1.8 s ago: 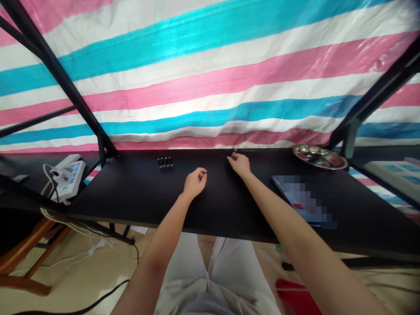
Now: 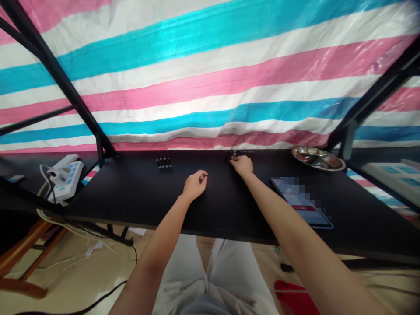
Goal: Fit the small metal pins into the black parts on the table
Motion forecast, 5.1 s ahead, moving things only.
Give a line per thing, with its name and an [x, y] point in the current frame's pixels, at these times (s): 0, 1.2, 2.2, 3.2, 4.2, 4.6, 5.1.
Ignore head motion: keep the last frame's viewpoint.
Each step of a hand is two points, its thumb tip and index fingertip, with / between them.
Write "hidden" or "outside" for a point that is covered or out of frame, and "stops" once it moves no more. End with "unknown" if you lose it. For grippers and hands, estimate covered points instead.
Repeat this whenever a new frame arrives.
small black tube part: [169, 162] hidden [209, 174] [206, 172] [207, 176] [206, 177] [229, 163]
left hand: [205, 178]/[208, 176] [173, 165]/[174, 162] [209, 173]/[208, 171] [201, 166]/[200, 174] [206, 170]/[204, 174] [203, 169]/[201, 174] [204, 174]/[204, 177]
right hand: [231, 161]/[232, 161] [218, 170]/[215, 168] [217, 171]/[218, 180] [215, 173]/[213, 171] [208, 179]/[205, 178] [206, 180]/[205, 178] [228, 165]/[229, 166]

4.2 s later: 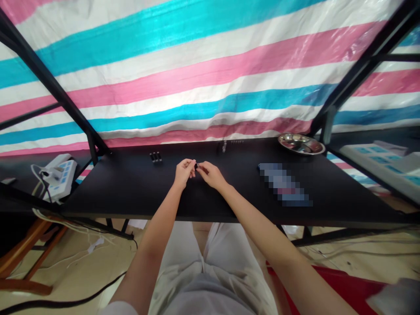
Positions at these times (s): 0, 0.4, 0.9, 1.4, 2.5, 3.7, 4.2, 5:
small black tube part: [196, 165] [196, 166] [218, 153] [217, 149] stops
small black tube part: [159, 157] [159, 157] [159, 157] [159, 157] [159, 157] hidden [195, 163] [195, 164]
left hand: [196, 160]/[195, 164] [193, 159]/[192, 165] [195, 164]/[196, 168] [197, 167]/[198, 170] [198, 168]/[199, 170] [164, 157]/[163, 155] [194, 166]/[192, 163] [193, 165]/[191, 165]
right hand: [199, 169]/[196, 168] [197, 170]/[196, 168] [218, 156]/[219, 156] [218, 153]/[218, 153] [221, 153]/[224, 154] [211, 160]/[210, 167] [205, 161]/[205, 169] [204, 164]/[203, 163]

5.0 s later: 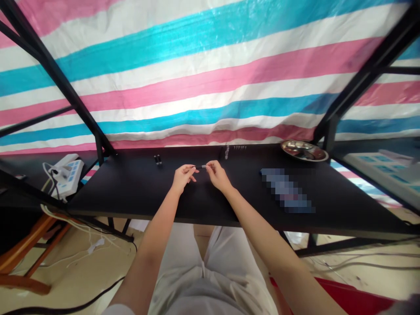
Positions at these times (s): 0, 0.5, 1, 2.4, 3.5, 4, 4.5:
small black tube part: [199, 167] [199, 170] [198, 168] [220, 157] stops
right hand: [207, 167]/[206, 166] [203, 173]/[202, 171] [203, 172]/[203, 172] [223, 159]/[225, 161] [220, 159]/[221, 160] [218, 159]/[220, 160] [224, 160]/[226, 161]

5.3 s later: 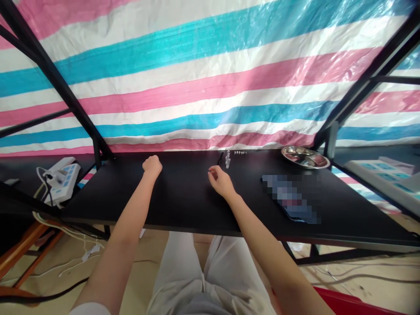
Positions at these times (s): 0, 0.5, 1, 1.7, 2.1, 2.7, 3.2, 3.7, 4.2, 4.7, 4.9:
small black tube part: [163, 164] [166, 165] [179, 167] [203, 171] [203, 176] [203, 176] [199, 176] [204, 175] [207, 171] [218, 165] [218, 165]
left hand: [159, 163]/[157, 161] [164, 163]/[164, 163] [171, 168]/[171, 166] [203, 173]/[199, 171] [203, 179]/[200, 176] [200, 175]/[199, 179] [193, 170]/[192, 179] [189, 170]/[184, 182] [190, 172]/[192, 186] [194, 175]/[195, 188] [195, 176]/[196, 186]
right hand: [210, 173]/[209, 170] [208, 177]/[207, 174] [207, 178]/[205, 175] [214, 170]/[210, 178] [210, 173]/[212, 183] [210, 174]/[211, 183] [208, 177]/[205, 177] [204, 179]/[204, 178] [207, 176]/[209, 178] [217, 168]/[218, 169] [217, 169]/[218, 170]

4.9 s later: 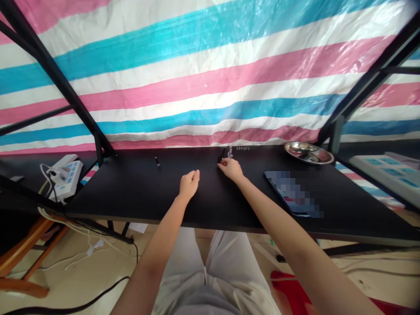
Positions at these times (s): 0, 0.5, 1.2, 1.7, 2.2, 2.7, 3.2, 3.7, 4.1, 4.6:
small black tube part: [157, 162] [157, 162] [157, 162] [157, 162] [157, 162] [178, 166] [201, 171] stops
left hand: [198, 172]/[199, 182] [218, 165]/[219, 161] [220, 164]/[219, 163] [222, 164]/[218, 164] [179, 162]/[176, 154] [164, 159]/[165, 158] [199, 172]/[196, 169] [200, 173]/[197, 170] [198, 173]/[197, 171] [197, 174]/[198, 172]
right hand: [220, 165]/[220, 166] [220, 166]/[220, 167] [230, 165]/[230, 166] [229, 166]/[230, 166] [230, 167]/[232, 167] [207, 169]/[208, 175] stops

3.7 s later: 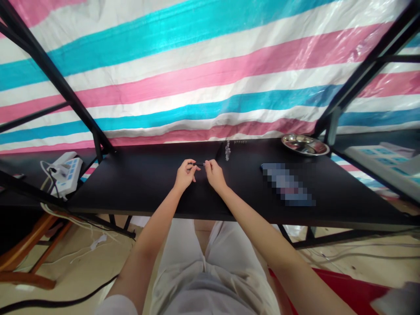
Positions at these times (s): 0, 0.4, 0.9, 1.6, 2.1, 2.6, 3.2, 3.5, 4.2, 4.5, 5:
left hand: [197, 166]/[194, 164] [195, 167]/[194, 165] [194, 167]/[195, 166] [198, 169]/[200, 167] [195, 166]/[198, 168] [193, 163]/[193, 174] [188, 160]/[189, 172] [190, 162]/[192, 169] [196, 166]/[196, 165] stops
right hand: [206, 162]/[206, 168] [206, 163]/[205, 168] [207, 162]/[207, 169] [209, 159]/[207, 174] [208, 160]/[206, 175] [206, 162]/[204, 175] [201, 166]/[199, 166] [198, 170]/[196, 168] [199, 169]/[197, 167] [199, 169]/[197, 168] [217, 159]/[216, 158]

